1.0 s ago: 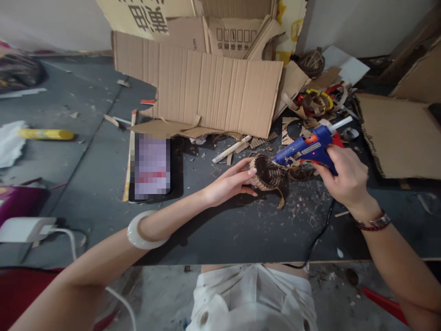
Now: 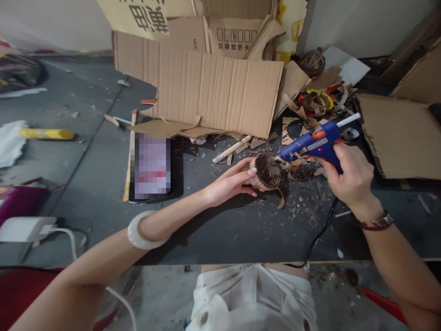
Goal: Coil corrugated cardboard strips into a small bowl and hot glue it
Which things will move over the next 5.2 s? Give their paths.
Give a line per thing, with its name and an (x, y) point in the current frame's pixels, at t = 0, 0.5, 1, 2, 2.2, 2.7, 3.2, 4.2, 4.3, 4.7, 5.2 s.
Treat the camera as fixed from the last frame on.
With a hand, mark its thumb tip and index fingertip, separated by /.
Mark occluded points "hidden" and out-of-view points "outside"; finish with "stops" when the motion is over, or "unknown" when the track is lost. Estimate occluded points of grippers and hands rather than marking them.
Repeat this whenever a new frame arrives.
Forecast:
right hand: (320, 162)/(331, 138) (322, 161)/(335, 136) (322, 160)/(334, 136) (320, 162)/(332, 138) (315, 164)/(333, 137) (313, 166)/(333, 141) (318, 165)/(332, 139) (319, 165)/(332, 139) (317, 166)/(332, 140) (312, 167)/(328, 142) (317, 165)/(329, 142)

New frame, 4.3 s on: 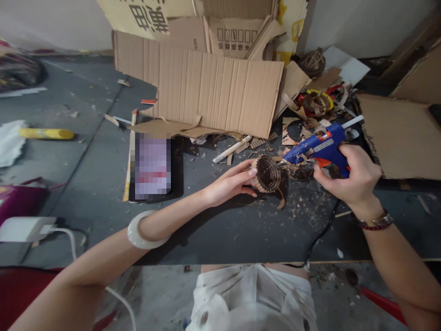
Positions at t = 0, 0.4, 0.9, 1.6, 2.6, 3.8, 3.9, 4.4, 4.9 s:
right hand: (317, 166)/(332, 140) (312, 167)/(328, 143) (317, 165)/(329, 142) (316, 166)/(330, 143) (316, 166)/(326, 145) (308, 170)/(324, 146) (309, 170)/(324, 146) (312, 168)/(325, 145) (314, 168)/(325, 147)

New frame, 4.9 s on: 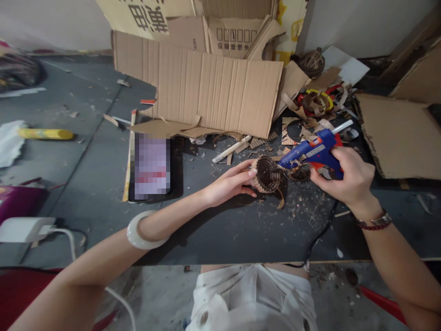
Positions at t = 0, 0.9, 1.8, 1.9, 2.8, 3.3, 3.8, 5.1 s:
blue hot glue gun: (316, 150) (312, 152) (309, 158) stops
right hand: (313, 168)/(324, 147) (307, 170)/(322, 148) (309, 172)/(319, 152) stops

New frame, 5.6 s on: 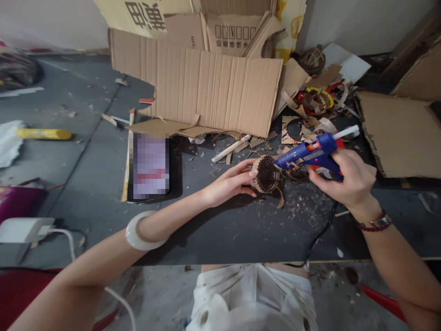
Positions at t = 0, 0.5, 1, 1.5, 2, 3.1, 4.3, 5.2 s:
blue hot glue gun: (315, 153) (316, 152) (322, 147) stops
right hand: (312, 169)/(324, 151) (316, 167)/(324, 146) (318, 165)/(330, 144) (320, 165)/(330, 144) (321, 165)/(328, 146) (317, 165)/(334, 145) (315, 167)/(328, 146) (317, 166)/(329, 145)

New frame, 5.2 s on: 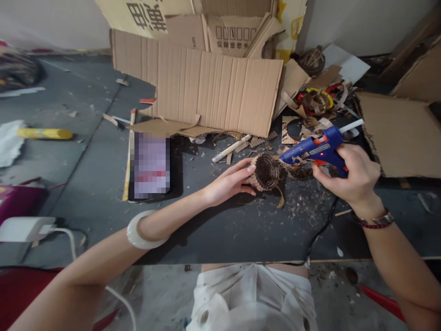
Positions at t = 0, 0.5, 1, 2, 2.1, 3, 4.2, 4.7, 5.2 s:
blue hot glue gun: (320, 147) (320, 147) (323, 146) (322, 146) (321, 147) (320, 147) (316, 150) (312, 152) (311, 152)
right hand: (316, 165)/(328, 145) (318, 165)/(329, 144) (320, 164)/(330, 142) (318, 165)/(330, 146) (317, 165)/(329, 146) (318, 164)/(327, 143) (312, 167)/(324, 145) (309, 168)/(321, 147) (309, 168)/(320, 149)

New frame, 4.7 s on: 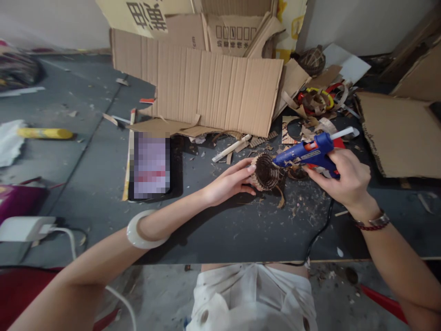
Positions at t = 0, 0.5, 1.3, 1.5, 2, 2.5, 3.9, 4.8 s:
blue hot glue gun: (312, 152) (312, 152) (315, 151) (319, 148) (319, 148) (317, 149) (339, 140) (336, 140)
coiled cardboard bowl: (266, 172) (266, 172) (266, 172) (265, 172) (267, 171) (278, 177) (266, 174) (253, 163)
left hand: (257, 167)/(263, 164) (257, 167)/(263, 164) (258, 167)/(263, 164) (257, 168)/(263, 164) (257, 167)/(263, 163) (255, 168)/(263, 162) (268, 194)/(262, 157) (261, 185)/(245, 148)
right hand: (309, 168)/(321, 147) (310, 169)/(320, 149) (313, 168)/(325, 147) (317, 166)/(327, 145) (317, 165)/(328, 144) (316, 167)/(325, 146) (326, 161)/(348, 139) (323, 162)/(346, 139)

